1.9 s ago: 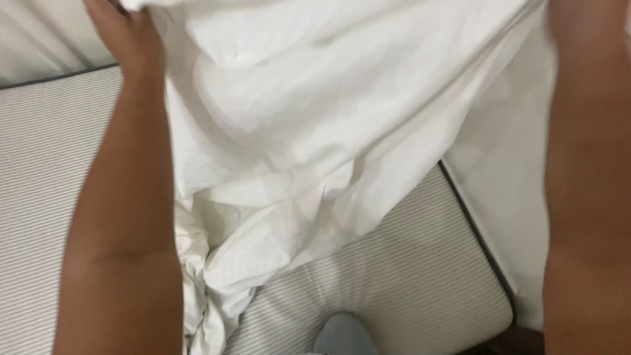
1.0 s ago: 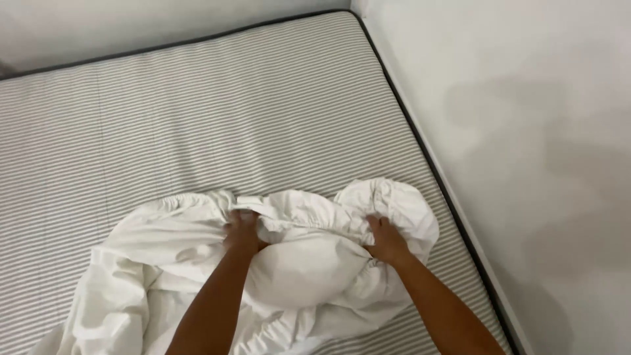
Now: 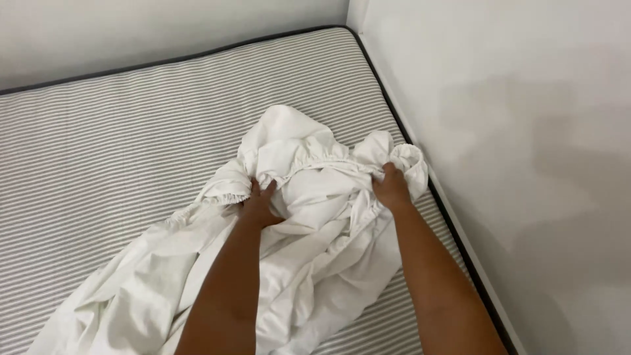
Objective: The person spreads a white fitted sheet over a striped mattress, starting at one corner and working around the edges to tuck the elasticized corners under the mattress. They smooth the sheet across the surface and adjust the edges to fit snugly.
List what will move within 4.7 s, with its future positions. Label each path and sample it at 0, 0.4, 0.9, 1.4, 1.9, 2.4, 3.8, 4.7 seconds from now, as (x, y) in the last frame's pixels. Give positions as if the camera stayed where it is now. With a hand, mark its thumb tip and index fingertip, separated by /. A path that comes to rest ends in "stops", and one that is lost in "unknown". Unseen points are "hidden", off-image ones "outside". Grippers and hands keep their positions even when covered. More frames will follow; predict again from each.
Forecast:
white fitted sheet: (276, 247) (280, 259) (285, 256) (315, 246) (355, 215) (384, 198) (393, 161) (373, 127)
left hand: (284, 219)/(272, 178) (289, 226)/(269, 184) (290, 225)/(270, 182) (320, 222)/(300, 181) (348, 188)/(327, 150) (369, 155)/(345, 123) (387, 88)/(394, 66) outside
right hand: (375, 178)/(383, 167) (376, 183)/(376, 171) (375, 181)/(379, 169) (402, 176)/(404, 164) (427, 167)/(430, 155) (444, 147)/(446, 135) (440, 121)/(448, 115) (442, 116)/(450, 110)

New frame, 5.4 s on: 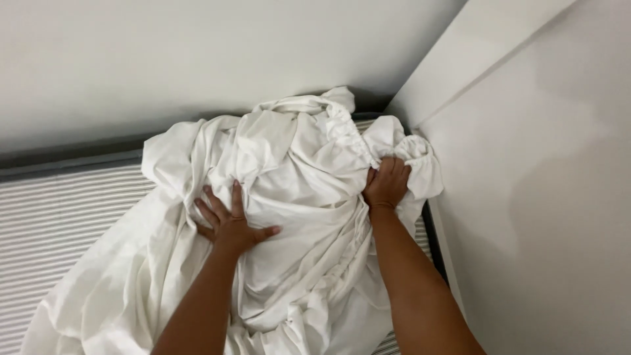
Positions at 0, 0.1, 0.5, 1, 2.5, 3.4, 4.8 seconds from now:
white fitted sheet: (266, 242) (266, 244) (265, 239) (267, 241) (251, 245) (286, 229) (285, 227)
left hand: (280, 231)/(231, 182) (276, 231)/(229, 182) (275, 228)/(225, 178) (278, 227)/(229, 176) (170, 203)/(139, 179) (313, 92)/(308, 80) (311, 196)/(297, 169)
right hand: (373, 168)/(382, 163) (374, 166)/(383, 162) (424, 240)/(435, 230) (365, 191)/(368, 180) (374, 150)/(389, 133) (370, 165)/(388, 140) (403, 127)/(409, 121)

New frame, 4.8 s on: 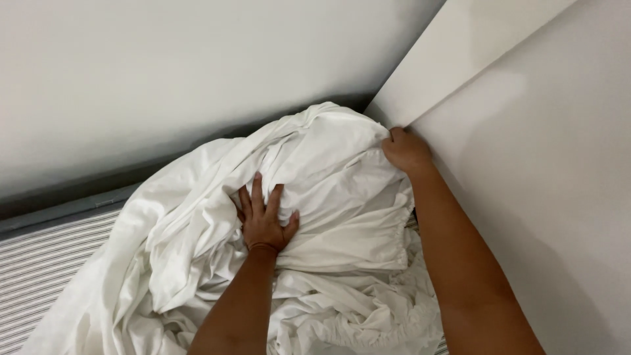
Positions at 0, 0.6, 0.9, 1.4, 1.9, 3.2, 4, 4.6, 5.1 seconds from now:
white fitted sheet: (271, 247) (267, 244) (261, 242) (254, 240) (261, 235) (261, 239) (255, 237) (253, 242) (250, 236)
left hand: (297, 213)/(282, 186) (298, 212)/(284, 184) (298, 210)/(283, 185) (295, 207)/(281, 181) (296, 204)/(282, 177) (291, 204)/(274, 178) (288, 200)/(270, 171) (289, 199)/(274, 172) (286, 196)/(268, 170)
right hand: (388, 137)/(395, 130) (369, 127)/(366, 117) (368, 118)/(370, 116) (375, 136)/(385, 121) (372, 140)/(387, 122) (352, 133)/(373, 110) (382, 159)/(391, 132) (343, 137)/(377, 128) (373, 149)/(384, 134)

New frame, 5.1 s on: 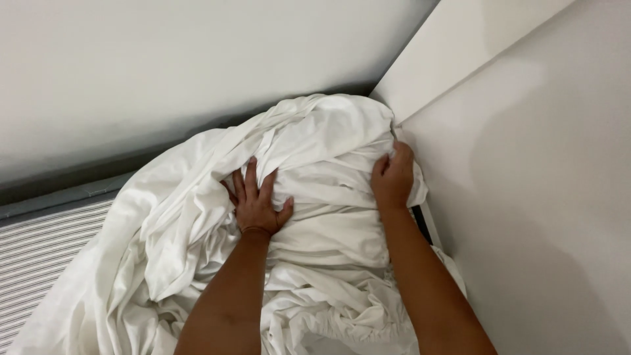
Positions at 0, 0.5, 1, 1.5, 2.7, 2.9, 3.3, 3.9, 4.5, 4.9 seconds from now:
white fitted sheet: (251, 237) (243, 231) (239, 225) (252, 240) (217, 269) (210, 271) (213, 266) (221, 257) (220, 265) (215, 260)
left hand: (291, 197)/(274, 170) (289, 193)/(273, 166) (282, 191)/(266, 162) (284, 196)/(268, 165) (290, 300)/(299, 282) (279, 283)/(294, 267) (289, 278)/(293, 258) (305, 305)/(311, 299) (301, 346)/(311, 324) (278, 307)/(302, 295)
right hand: (382, 154)/(395, 140) (316, 110)/(325, 99) (288, 110)/(288, 101) (371, 252)/(388, 230) (355, 251)/(371, 234) (356, 247)/(372, 235) (381, 281)/(396, 279) (385, 292)/(398, 298) (387, 287)/(400, 294) (391, 293)/(401, 298)

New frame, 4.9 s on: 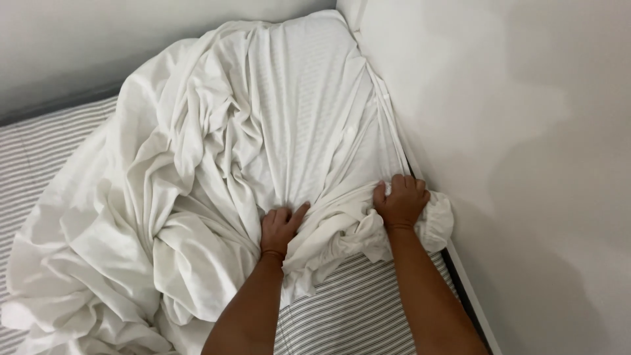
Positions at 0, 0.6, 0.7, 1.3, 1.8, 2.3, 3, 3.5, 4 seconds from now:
white fitted sheet: (227, 182) (230, 176) (230, 174) (226, 170) (229, 165) (230, 166) (227, 162) (225, 166) (227, 171)
left hand: (291, 224)/(308, 205) (299, 216)/(302, 195) (308, 220)/(302, 195) (306, 221)/(301, 197) (300, 217)/(302, 196) (312, 226)/(303, 197) (309, 219)/(299, 192) stops
right hand: (383, 185)/(394, 189) (395, 203)/(408, 199) (382, 175)/(395, 162) (353, 109)/(372, 94) (356, 125)/(390, 120) (354, 128)/(375, 125) (377, 130)/(381, 110) (361, 123)/(379, 94) (360, 123)/(376, 98)

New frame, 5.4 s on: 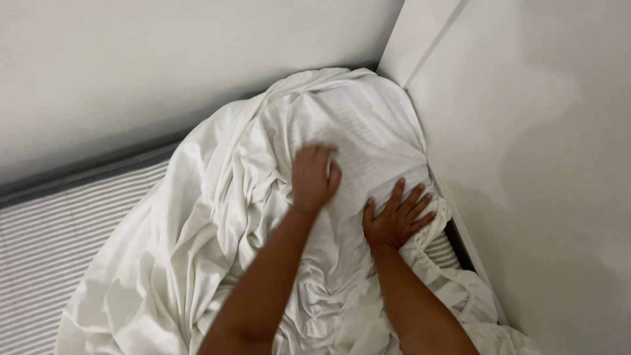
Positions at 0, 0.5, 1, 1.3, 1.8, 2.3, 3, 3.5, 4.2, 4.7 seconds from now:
white fitted sheet: (276, 227) (275, 211) (283, 203) (291, 201) (284, 201) (265, 234) (261, 246) (256, 256) (269, 264) (267, 264)
left hand: (331, 166)/(335, 152) (342, 81)/(322, 78) (328, 71)/(309, 76) (322, 75)/(310, 74) (334, 188)/(329, 155) (335, 281)/(322, 247) (324, 283)/(314, 249) (322, 283)/(312, 247) (324, 284)/(314, 250) (321, 279)/(312, 247)
right hand: (370, 198)/(404, 178) (370, 201)/(404, 180) (368, 200)/(401, 179) (371, 204)/(403, 184) (373, 197)/(409, 178) (364, 197)/(400, 177) (369, 237)/(401, 209) (412, 327)/(436, 305) stops

